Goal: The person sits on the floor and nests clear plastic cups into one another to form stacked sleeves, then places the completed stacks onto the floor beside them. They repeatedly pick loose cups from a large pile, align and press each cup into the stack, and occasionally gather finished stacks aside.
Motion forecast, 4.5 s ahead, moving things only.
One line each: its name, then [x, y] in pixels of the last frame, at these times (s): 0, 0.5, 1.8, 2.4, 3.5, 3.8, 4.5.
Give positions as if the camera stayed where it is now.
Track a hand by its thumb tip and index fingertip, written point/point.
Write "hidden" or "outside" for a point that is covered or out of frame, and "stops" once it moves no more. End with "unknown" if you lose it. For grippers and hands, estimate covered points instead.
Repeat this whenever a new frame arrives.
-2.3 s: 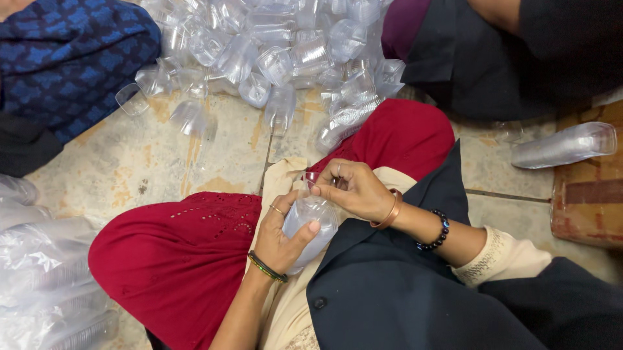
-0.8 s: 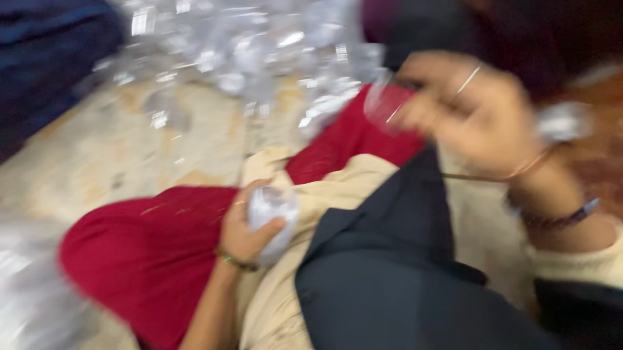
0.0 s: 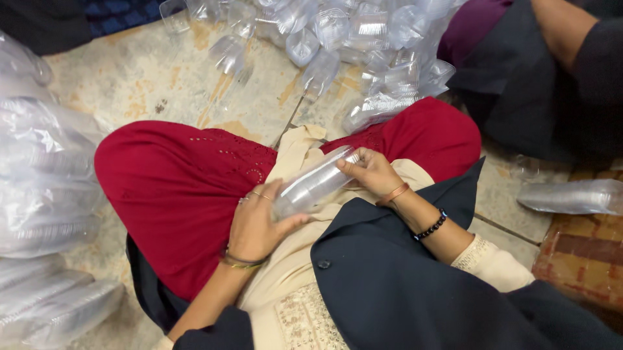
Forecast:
long stack of clear plastic cups: [313, 184] [311, 172] [307, 191] [306, 186] [302, 179] [296, 178] [294, 168]
left hand: [302, 220]/[274, 182] [289, 183]/[273, 166] [291, 202]/[279, 182] [257, 172]/[272, 186] [263, 169]/[278, 174] [280, 180]/[268, 167] [276, 178]/[261, 165]
right hand: [341, 163]/[343, 165] [346, 156]/[354, 162] [332, 192]/[336, 183] [339, 191]/[337, 184] [338, 190]/[332, 179] [339, 181]/[333, 175] [346, 158]/[331, 154]

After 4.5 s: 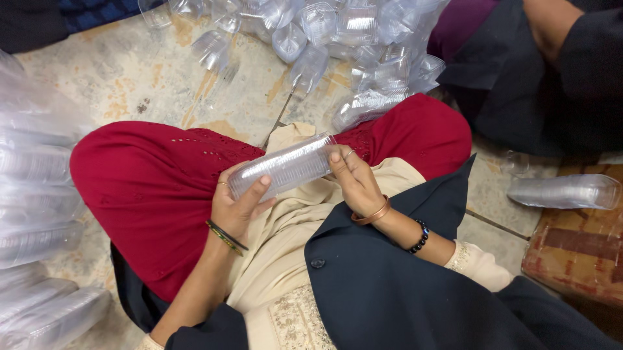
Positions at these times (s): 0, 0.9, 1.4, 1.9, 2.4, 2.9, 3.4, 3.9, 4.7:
left hand: [263, 179]/[248, 166] [251, 171]/[250, 158] [253, 175]/[250, 160] [254, 175]/[251, 159] [254, 172]/[251, 156] [253, 171]/[250, 155] [254, 170]/[251, 155] stops
right hand: [335, 157]/[320, 153] [331, 155]/[322, 136] [328, 161]/[325, 137] [323, 164]/[323, 137] [319, 165]/[324, 134] [317, 167]/[324, 130] [314, 169]/[324, 128] [310, 171]/[326, 126] [303, 173]/[328, 125]

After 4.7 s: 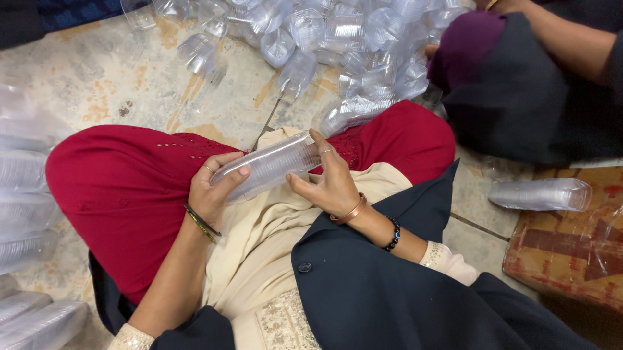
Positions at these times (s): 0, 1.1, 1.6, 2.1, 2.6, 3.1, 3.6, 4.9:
long stack of clear plastic cups: [267, 164] [266, 162] [266, 161] [264, 158] [264, 157] [264, 158] [262, 159] [306, 155]
left hand: [244, 170]/[241, 158] [243, 166]/[241, 156] [242, 163]/[241, 154] [243, 162]/[240, 152] [242, 160]/[241, 151] [243, 161]/[240, 152] [245, 165]/[243, 151] [242, 150]/[255, 118]
right hand: [290, 176]/[315, 130] [281, 178]/[314, 121] [278, 178]/[299, 122] [273, 179]/[299, 119] [270, 181]/[284, 125] [267, 183]/[284, 125] [266, 184]/[274, 135] [294, 179]/[311, 125]

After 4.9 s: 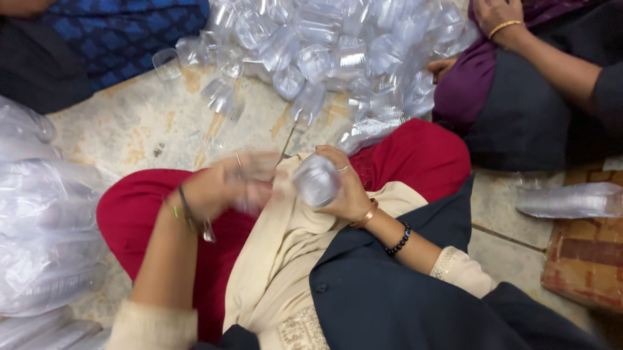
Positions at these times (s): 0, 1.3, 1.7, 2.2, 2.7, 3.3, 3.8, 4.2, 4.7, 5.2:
long stack of clear plastic cups: [316, 181] outside [95, 349] hidden hidden hidden hidden hidden hidden hidden
stack of nested clear cups: [219, 95] [219, 95] [219, 95] [219, 95] [239, 88] [266, 130] [240, 117] [238, 120] [255, 133] [252, 134]
short stack of clear cups: [308, 103] [308, 103] [308, 103] [308, 103] [308, 103] [308, 103] [312, 99] [301, 105] [293, 115] [290, 111]
short stack of clear cups: [288, 82] [288, 82] [288, 82] [288, 82] [288, 82] [288, 82] [288, 82] [288, 82] [238, 104] [228, 94]
single clear plastic cup: hidden hidden [274, 139] [268, 143] [286, 118] [282, 120] hidden hidden hidden hidden
left hand: [256, 182]/[267, 150] [177, 329]/[158, 343] [135, 310]/[99, 337] [191, 127]/[154, 107] [219, 68]/[231, 78] [272, 140]/[251, 125] [230, 98]/[233, 92] [228, 96]/[234, 99] [256, 113]/[252, 114] [252, 111]/[248, 113]
right hand: [307, 205]/[319, 153] [247, 160]/[233, 110] [277, 127]/[275, 106] [270, 162]/[259, 135] [292, 107]/[287, 115] [277, 127]/[280, 136] [286, 114]/[299, 79] [302, 144]/[297, 105] [304, 150]/[303, 134] [300, 144]/[298, 118]

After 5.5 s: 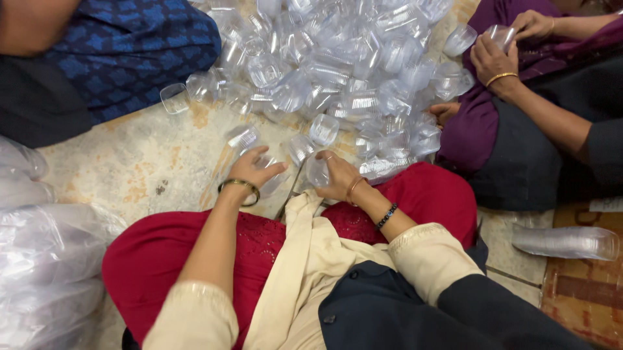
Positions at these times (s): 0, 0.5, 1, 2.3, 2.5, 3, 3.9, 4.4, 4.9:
stack of nested clear cups: [270, 173] [277, 161] [295, 163] [320, 205] [320, 207] [310, 197] [286, 172] [241, 154] [197, 120]
short stack of clear cups: [299, 148] [296, 132] [333, 123] hidden hidden hidden hidden hidden hidden
left hand: [284, 167]/[268, 147] [293, 154]/[284, 125] [305, 163]/[307, 117] [317, 216]/[311, 186] [321, 220]/[312, 188] [313, 199]/[308, 165] [286, 184]/[266, 157] [208, 166]/[203, 142] [171, 135]/[160, 120]
right hand: [318, 189]/[317, 157] [312, 163]/[292, 139] [374, 166]/[364, 123] [343, 183]/[329, 180] [337, 182]/[325, 184] [329, 151]/[322, 129] [299, 167]/[305, 140] [274, 104]/[272, 65] [226, 130]/[240, 114]

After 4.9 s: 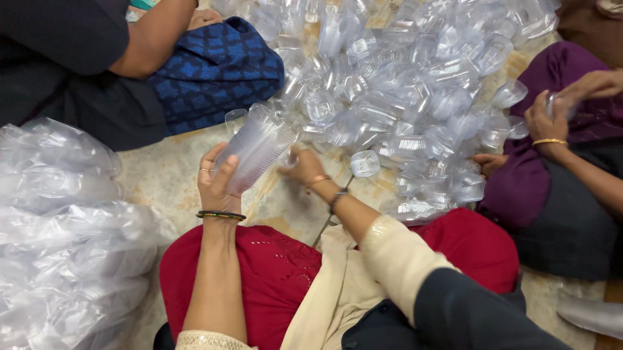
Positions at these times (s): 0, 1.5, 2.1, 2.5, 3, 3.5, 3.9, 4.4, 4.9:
stack of nested clear cups: [255, 149] [335, 237] [337, 249] [354, 282] [347, 279] [350, 290] [354, 296] [336, 288] [327, 291]
left hand: [232, 160]/[224, 145] [320, 270]/[316, 229] [327, 276]/[293, 232] [341, 319]/[309, 282] [341, 312]/[298, 259] [325, 305]/[306, 254] [343, 334]/[326, 287] [301, 307]/[295, 265] [291, 291]/[295, 269]
right hand: [275, 157]/[290, 144] [365, 243]/[365, 203] [399, 254]/[384, 199] [381, 308]/[405, 240] [375, 307]/[395, 230] [394, 338]/[413, 249] [389, 273]/[387, 248] [414, 287]/[398, 241] [396, 268]/[383, 252]

